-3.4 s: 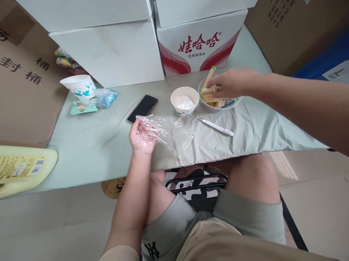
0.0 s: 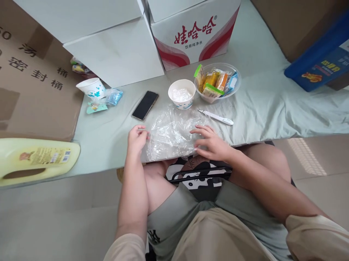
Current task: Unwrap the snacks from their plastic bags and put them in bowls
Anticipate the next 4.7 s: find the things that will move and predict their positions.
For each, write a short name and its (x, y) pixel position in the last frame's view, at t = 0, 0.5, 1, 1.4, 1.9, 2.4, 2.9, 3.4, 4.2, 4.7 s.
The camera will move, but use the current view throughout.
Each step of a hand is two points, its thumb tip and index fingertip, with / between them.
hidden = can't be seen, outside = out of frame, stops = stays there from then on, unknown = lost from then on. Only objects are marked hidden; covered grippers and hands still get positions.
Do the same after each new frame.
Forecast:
clear plastic bag: (171, 135) (192, 130) (183, 133) (188, 131) (185, 137) (185, 130) (183, 134) (184, 140) (188, 138) (192, 128)
left hand: (145, 132)/(144, 128) (187, 147)/(192, 142) (166, 126)/(164, 130) (171, 130)/(169, 127) (177, 137)/(175, 128) (163, 123)/(172, 119) (175, 130)/(176, 128) (182, 130)/(179, 129) (173, 131)/(176, 136) (190, 135)/(186, 125)
right hand: (195, 150)/(195, 149) (215, 112)/(211, 122) (199, 129)/(203, 117) (211, 126)/(207, 114) (197, 144)/(195, 123) (189, 128)/(191, 130) (194, 132)/(187, 132) (191, 136)/(191, 132) (200, 125)/(197, 133) (193, 131)/(194, 133)

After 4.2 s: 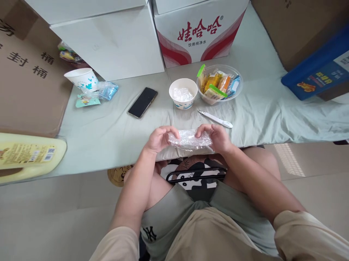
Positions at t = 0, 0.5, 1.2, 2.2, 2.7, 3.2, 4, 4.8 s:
clear plastic bag: (189, 139) (193, 130) (184, 96) hidden hidden hidden hidden hidden
clear plastic bag: (105, 91) (105, 91) (105, 91) (105, 91) (110, 92) (177, 135) (188, 120) (179, 115)
blue snack packet: (110, 91) (110, 91) (110, 91) (110, 91) (114, 95) (179, 137) (188, 120) (176, 115)
white utility knife: (216, 120) (216, 120) (216, 120) (216, 120) (216, 120) (216, 120) (216, 120) (186, 129)
left hand: (175, 131)/(176, 137) (190, 137)/(187, 126) (174, 121)/(175, 123) (183, 133)/(179, 132) (175, 133)/(178, 136) (169, 119)/(178, 127) (189, 128)/(179, 115) (180, 126)/(170, 114)
right hand: (203, 127)/(198, 135) (194, 133)/(195, 135) (184, 105)/(188, 104) (107, 111)/(102, 102) (116, 104)/(108, 94) (184, 135)/(183, 119) (189, 129)/(190, 124) (185, 133)/(184, 134)

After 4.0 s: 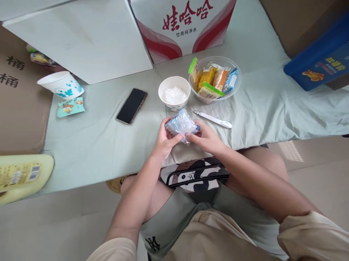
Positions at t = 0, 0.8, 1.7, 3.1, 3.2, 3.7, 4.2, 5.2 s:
clear plastic bag: (182, 126) (172, 120) (166, 127) (162, 141) (167, 139) (162, 143) (169, 141) (172, 134)
blue snack packet: (182, 125) (169, 119) (166, 128) (181, 127) (181, 131) (184, 127) (185, 126) (297, 67)
white utility knife: (214, 120) (181, 135) (206, 118) (207, 127) stops
left hand: (184, 135)/(172, 119) (175, 132)/(162, 118) (150, 124)/(157, 119) (162, 129)/(160, 130) (173, 141)/(169, 137) (165, 139)/(165, 139) (174, 133)/(175, 136) (141, 113)/(156, 132)
right hand: (184, 135)/(185, 128) (180, 140)/(179, 140) (210, 121)/(209, 117) (192, 143)/(189, 137) (192, 139)/(187, 129) (187, 143)/(184, 124) (186, 134)/(187, 117) (287, 89)/(294, 70)

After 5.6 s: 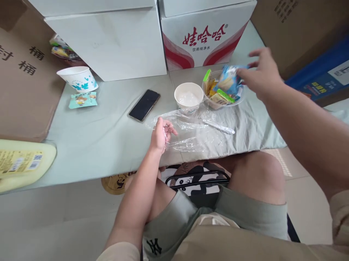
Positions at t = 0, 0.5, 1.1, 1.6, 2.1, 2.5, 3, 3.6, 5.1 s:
clear plastic bag: (184, 131) (182, 131) (176, 132) (188, 133) (192, 129) (187, 136) (186, 137) (202, 155) (200, 146)
blue snack packet: (230, 80) (223, 82) stops
left hand: (160, 110)/(170, 129) (161, 110)/(169, 127) (161, 129)/(150, 119) (166, 136)/(158, 125) (158, 124)/(156, 128) (156, 121)/(154, 132) (161, 123)/(154, 131) (183, 137)/(181, 126) (183, 124)/(184, 134)
right hand: (237, 69)/(246, 59) (236, 75)/(231, 73) (204, 146)/(198, 140) (207, 151)/(208, 143) (224, 127)/(227, 131) (215, 130)/(218, 136) (211, 139)/(214, 128) (203, 148)/(201, 129) (214, 133)/(207, 129)

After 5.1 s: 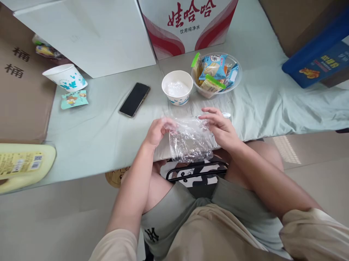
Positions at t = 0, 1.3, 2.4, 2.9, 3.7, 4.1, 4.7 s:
clear plastic bag: (190, 139) (189, 131) (191, 119) (188, 126) (192, 134) (178, 82) (174, 89)
left hand: (170, 117)/(174, 127) (181, 128)/(182, 123) (170, 119)/(162, 121) (187, 131)/(186, 132) (182, 135)/(184, 129) (177, 133)/(179, 127) (176, 136)/(176, 138)
right hand: (205, 124)/(197, 121) (197, 126)/(193, 128) (204, 122)/(208, 124) (191, 136)/(193, 138) (190, 132)/(201, 131) (182, 82)/(180, 79) (178, 80)/(179, 77)

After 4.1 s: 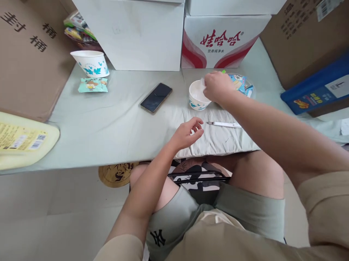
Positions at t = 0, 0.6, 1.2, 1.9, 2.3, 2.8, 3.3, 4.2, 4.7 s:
clear plastic snack bowl: (240, 89) (240, 89) (238, 89) (275, 71) (273, 70) (269, 42) (269, 42) hidden hidden
white paper bowl with blue leaf print: (91, 64) (91, 64) (91, 64) (91, 64) (91, 64) (91, 64) (91, 64) (85, 67) (40, 114)
left hand: (202, 131)/(202, 126) (201, 134)/(197, 137) (206, 131)/(201, 136) (204, 129)/(200, 135) (253, 107)/(250, 111) (251, 77)/(251, 74) (257, 112)/(265, 112) (121, 100)/(144, 106) (131, 107)/(139, 116)
right hand: (208, 89)/(205, 87) (207, 86)/(205, 85) (242, 104)/(241, 102) (261, 91)/(260, 92) (266, 91)/(263, 91) (254, 78)/(253, 74) (250, 92)/(245, 85) (82, 72)/(85, 69) (53, 105)/(46, 103)

